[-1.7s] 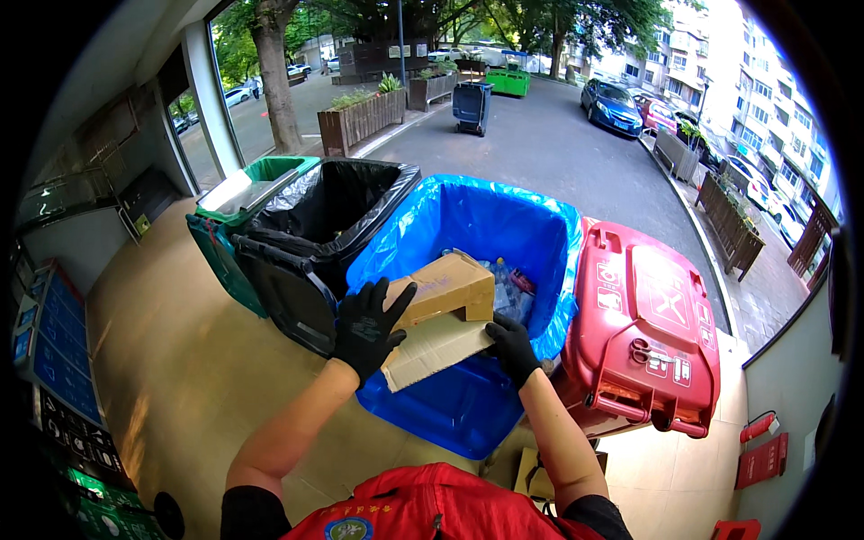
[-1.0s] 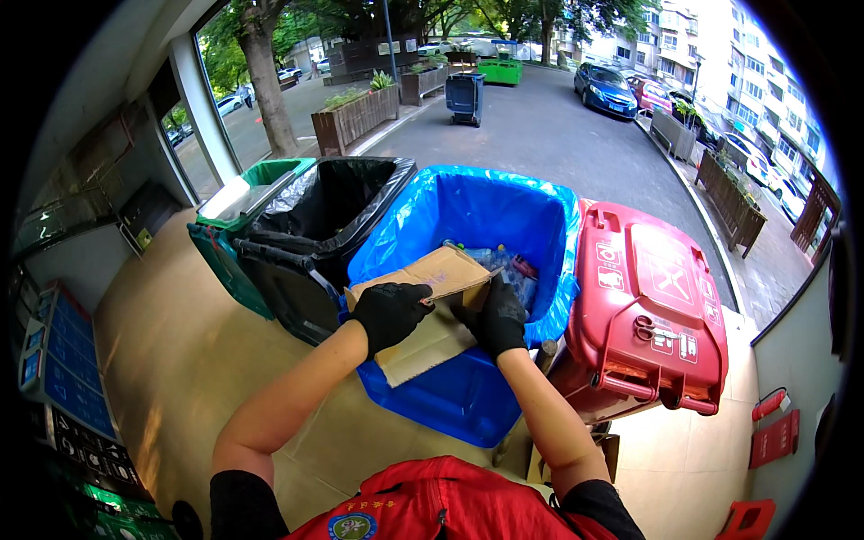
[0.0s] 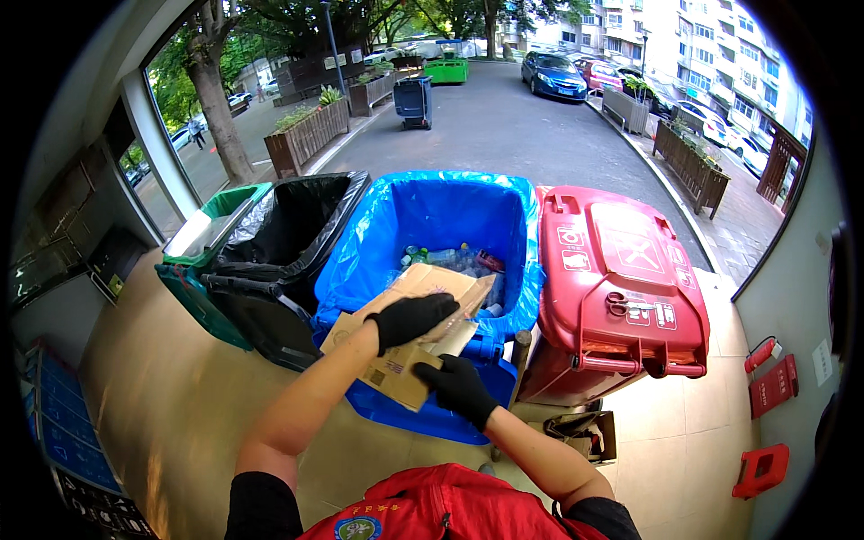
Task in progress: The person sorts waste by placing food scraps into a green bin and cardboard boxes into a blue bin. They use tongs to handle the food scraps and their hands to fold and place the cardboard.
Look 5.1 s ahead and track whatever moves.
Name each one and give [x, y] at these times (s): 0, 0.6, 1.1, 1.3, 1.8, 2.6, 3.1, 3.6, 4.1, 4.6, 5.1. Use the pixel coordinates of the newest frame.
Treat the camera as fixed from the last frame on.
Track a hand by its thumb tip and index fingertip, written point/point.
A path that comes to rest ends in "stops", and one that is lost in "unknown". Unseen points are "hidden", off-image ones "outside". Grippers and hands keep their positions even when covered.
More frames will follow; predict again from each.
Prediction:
flattened brown cardboard box with purple print: [412, 331] [428, 334] [541, 370] [590, 411] [623, 448] [578, 465] [582, 490] [575, 483] stops
left hand: [440, 323]/[453, 310] [396, 405]/[405, 412] [454, 406]/[467, 388] [507, 417]/[521, 397] [583, 435]/[583, 432] [567, 478]/[568, 486] [545, 469]/[547, 468] [549, 451]/[552, 445] [559, 458]/[567, 438] [556, 447]/[556, 438] [575, 433]/[583, 420]
right hand: [419, 367]/[424, 379] [455, 387]/[452, 383] [541, 451]/[564, 421] [644, 478]/[654, 459] [644, 492]/[648, 482] [581, 496]/[592, 484] [572, 505]/[573, 504] [573, 498]/[575, 498] stops

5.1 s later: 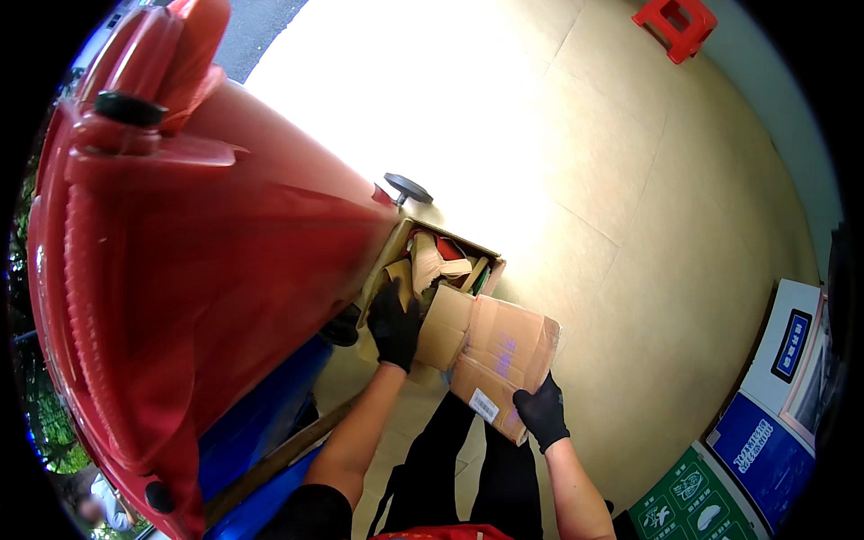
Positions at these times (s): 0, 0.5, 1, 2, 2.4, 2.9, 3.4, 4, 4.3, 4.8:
flattened brown cardboard box with purple print: [497, 362] [499, 356] [501, 352] [442, 314] [415, 293] [407, 283] [401, 288] [405, 280] [396, 271] hidden
left hand: [412, 302]/[395, 280] [399, 305]/[393, 283] [409, 304]/[400, 286] [446, 365]/[443, 342] [439, 367]/[437, 350] [413, 358]/[405, 339] [389, 304]/[372, 295] [400, 302]/[391, 290] [393, 299]/[380, 283] [478, 443]/[468, 401]
right hand: [521, 391]/[529, 366] [523, 389]/[529, 359] [525, 385]/[529, 354] [441, 324]/[457, 302] [389, 321]/[416, 286] [390, 306]/[407, 281] [409, 320]/[404, 299] [390, 281]/[390, 262] [388, 301]/[383, 279] [551, 409]/[551, 384]

